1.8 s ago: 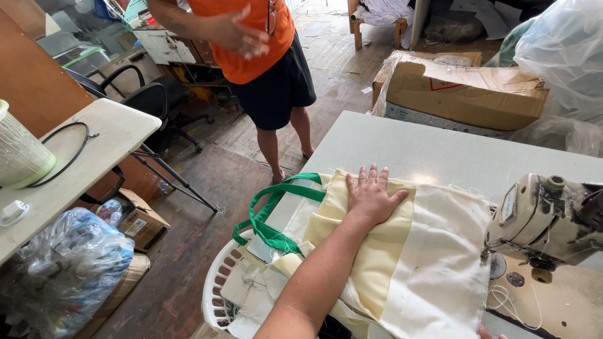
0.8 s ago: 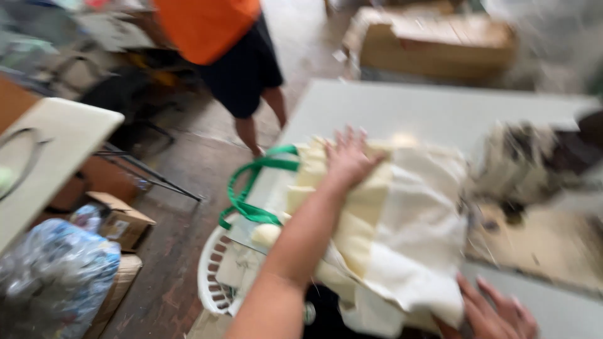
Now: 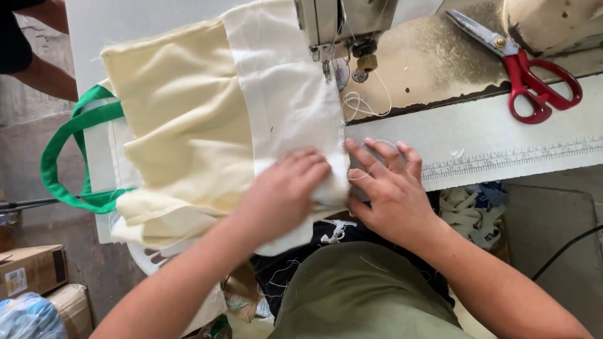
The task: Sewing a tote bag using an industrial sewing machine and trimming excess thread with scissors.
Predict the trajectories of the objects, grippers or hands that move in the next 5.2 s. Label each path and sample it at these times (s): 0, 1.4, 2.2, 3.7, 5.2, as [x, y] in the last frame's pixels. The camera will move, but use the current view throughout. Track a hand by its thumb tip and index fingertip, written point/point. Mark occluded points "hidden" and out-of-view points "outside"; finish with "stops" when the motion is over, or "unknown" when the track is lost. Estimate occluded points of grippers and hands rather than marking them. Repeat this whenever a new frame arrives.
cream and white tote bag with green handles: [212, 127] [222, 132] [225, 125] [208, 88] [206, 134]
left hand: [307, 196]/[326, 169] [313, 182]/[333, 156] [336, 152]/[326, 119] [345, 173]/[330, 142] [308, 232]/[304, 240]
right hand: [345, 195]/[351, 180] [339, 193]/[343, 174] [341, 195]/[350, 181] [331, 166]/[337, 137] [337, 183]/[328, 181]

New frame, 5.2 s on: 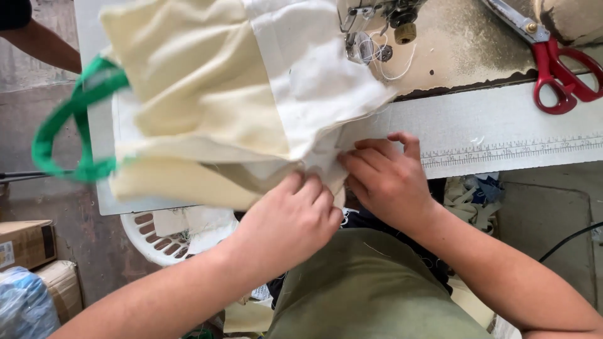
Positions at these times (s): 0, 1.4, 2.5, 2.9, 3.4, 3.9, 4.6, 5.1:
cream and white tote bag with green handles: [231, 94] [235, 98] [234, 100] [235, 98] [241, 97] [241, 105] stops
left hand: [321, 210]/[316, 217] [324, 129]/[314, 115] [302, 155]/[300, 141] [307, 157]/[306, 142] [343, 163]/[343, 139] [356, 186]/[360, 158] [297, 91]/[294, 95] [338, 119]/[327, 99]
right hand: [352, 162]/[343, 159] [348, 178]/[348, 173] [355, 180]/[354, 166] [355, 181]/[360, 168] [351, 190]/[358, 172] [352, 198]/[349, 169] [351, 200]/[352, 170] [350, 203]/[353, 172]

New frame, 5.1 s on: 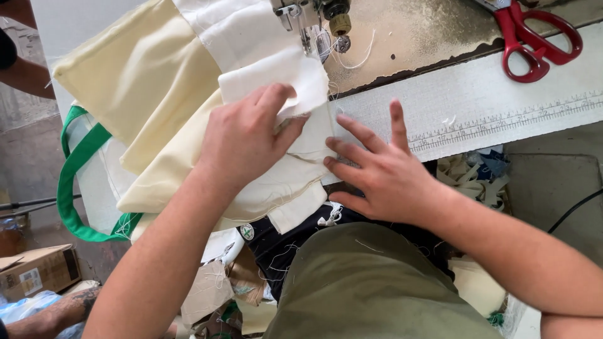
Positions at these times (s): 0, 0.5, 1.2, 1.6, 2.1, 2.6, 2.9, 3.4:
left hand: [301, 115]/[287, 96] [273, 116]/[293, 85] [275, 95]/[269, 112] [294, 130]/[306, 110] [302, 136]/[314, 121] [306, 148]/[327, 117] [306, 149]/[330, 110] [298, 126]/[311, 93]

